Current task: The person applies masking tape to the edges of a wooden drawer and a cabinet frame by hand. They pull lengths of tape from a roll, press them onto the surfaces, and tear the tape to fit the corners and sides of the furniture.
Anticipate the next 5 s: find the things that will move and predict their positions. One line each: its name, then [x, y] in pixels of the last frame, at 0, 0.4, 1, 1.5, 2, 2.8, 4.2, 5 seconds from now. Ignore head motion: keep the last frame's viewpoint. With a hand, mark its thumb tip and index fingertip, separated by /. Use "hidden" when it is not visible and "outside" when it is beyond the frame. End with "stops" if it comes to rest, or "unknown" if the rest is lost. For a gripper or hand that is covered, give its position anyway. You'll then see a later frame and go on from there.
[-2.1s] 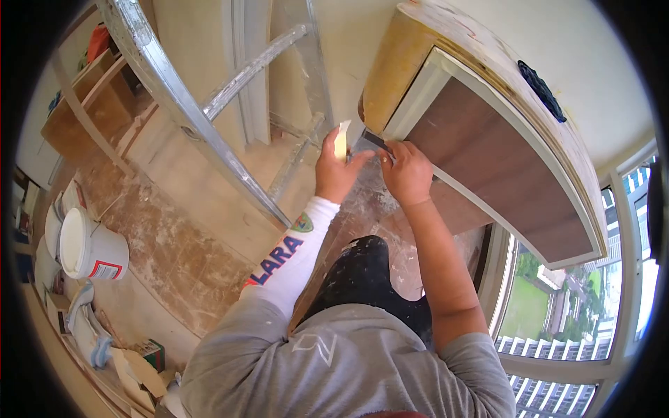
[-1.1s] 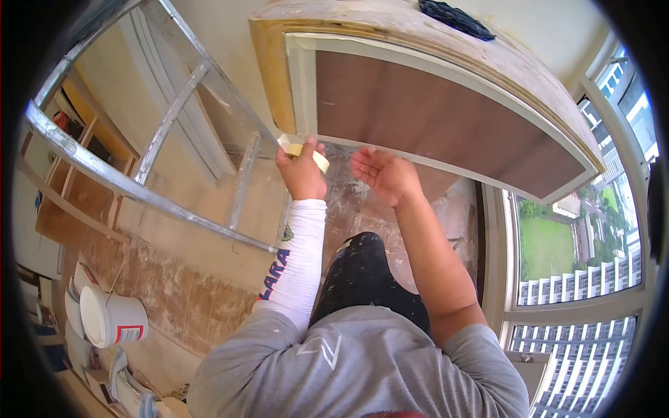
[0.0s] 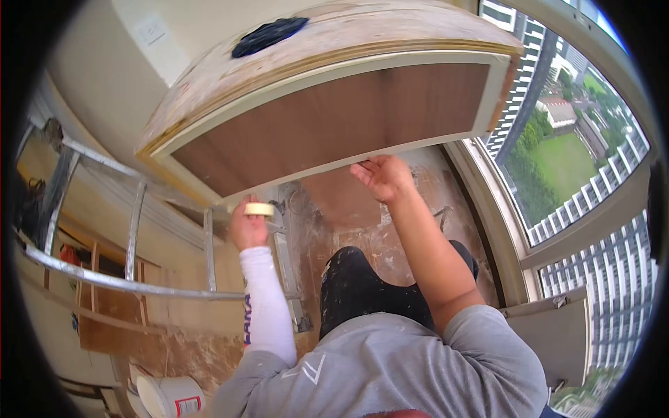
roll of masking tape: [257, 209] [199, 150] [256, 18] [269, 24] [269, 52] outside [406, 4] [408, 3]
left hand: [242, 200]/[241, 199] [236, 144]/[177, 137] [281, 23]/[251, 2] [285, 37]/[257, 10] [288, 65]/[266, 44] [376, 13]/outside [417, 22]/[414, 5] [418, 20]/[416, 5]
right hand: [371, 156]/[362, 155] [440, 143]/[425, 143] [482, 134]/[471, 138] [483, 135]/[466, 124] [532, 57]/[519, 71] [524, 68]/[521, 69] [508, 37]/[507, 46] [494, 73]/[484, 77]

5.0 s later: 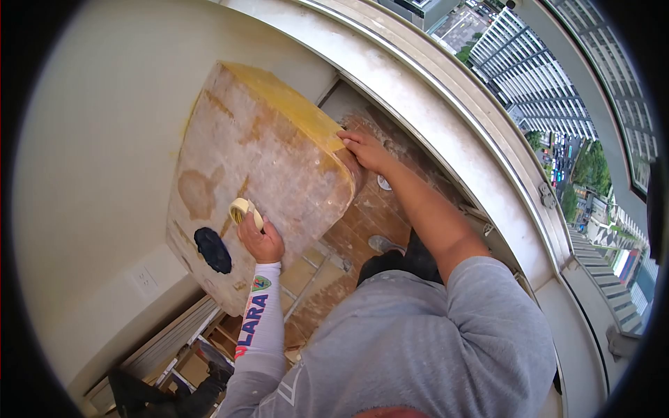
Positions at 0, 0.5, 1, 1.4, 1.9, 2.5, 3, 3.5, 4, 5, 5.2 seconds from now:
roll of masking tape: [246, 214] [244, 215] [266, 259] hidden hidden hidden [281, 311] [234, 231] stops
left hand: [265, 219]/[250, 210] [265, 220]/[250, 209] [288, 263]/[272, 250] [344, 314]/[336, 311] [360, 316]/[350, 314] [348, 304]/[338, 300] [293, 314]/[279, 304] [269, 214]/[247, 210] stops
right hand: [344, 142]/[339, 136] [358, 150]/[354, 146] [282, 186]/[286, 151] [288, 276]/[254, 256] [283, 263]/[256, 245] [283, 264]/[255, 254] [282, 273]/[262, 248] [366, 170]/[371, 155] [345, 226]/[362, 164] [339, 213]/[362, 170] [338, 212]/[361, 171]

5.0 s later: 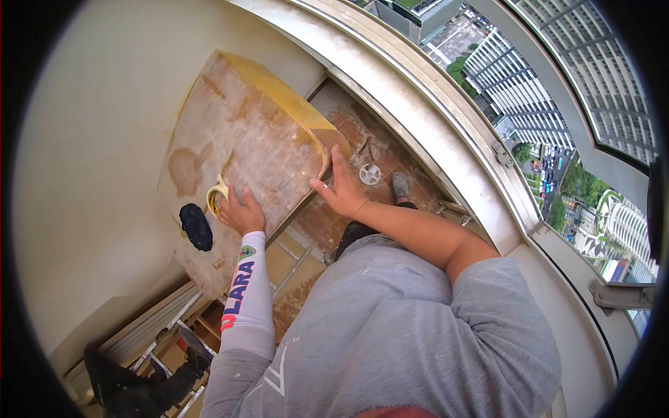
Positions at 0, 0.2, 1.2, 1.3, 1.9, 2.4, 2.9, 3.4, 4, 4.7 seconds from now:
roll of masking tape: [218, 199] [217, 199] [212, 210] stops
left hand: [248, 189]/[230, 185] [248, 189]/[231, 185] [238, 199]/[222, 197] [238, 199]/[222, 196] [237, 200]/[222, 198] [237, 200]/[222, 198] [237, 200]/[222, 198] [236, 199]/[222, 198] [237, 198]/[223, 197] [234, 200]/[229, 198]
right hand: [312, 183]/[336, 147] [312, 183]/[335, 148] [309, 169]/[314, 142] [308, 169]/[313, 143] [304, 173]/[314, 140] [303, 174]/[311, 144] [303, 175]/[310, 143] [303, 175]/[311, 142] [306, 172]/[311, 143] [255, 141]/[280, 118]

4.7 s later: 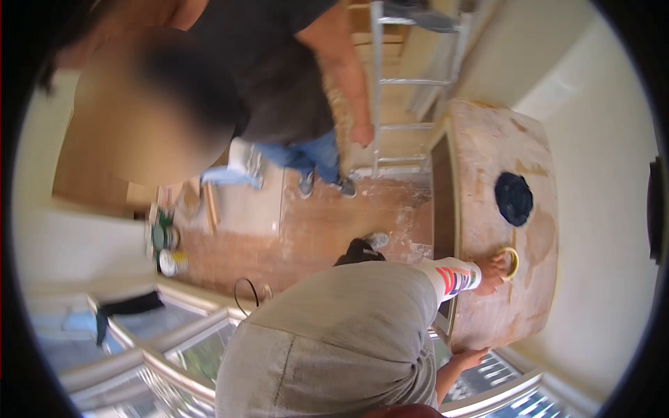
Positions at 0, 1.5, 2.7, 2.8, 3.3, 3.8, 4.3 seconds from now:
roll of masking tape: [506, 263] [423, 227] [419, 226] [421, 229] [478, 265] [503, 283] [503, 290]
left hand: [494, 293]/[498, 285] [415, 249]/[419, 255] [411, 249]/[416, 252] [411, 253]/[416, 256] [460, 281]/[463, 284] [484, 302]/[496, 294] [483, 304]/[495, 297]
right hand: [492, 345]/[483, 348] [465, 294]/[468, 309] [466, 302]/[468, 312] [467, 308]/[470, 317] [467, 339]/[472, 342] [456, 350]/[456, 356] [446, 345]/[448, 359]

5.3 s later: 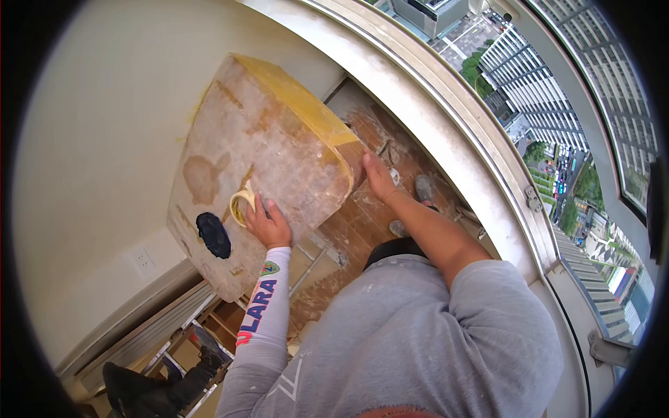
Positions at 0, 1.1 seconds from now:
right hand: [364, 158]/[365, 150] [363, 141]/[364, 141]

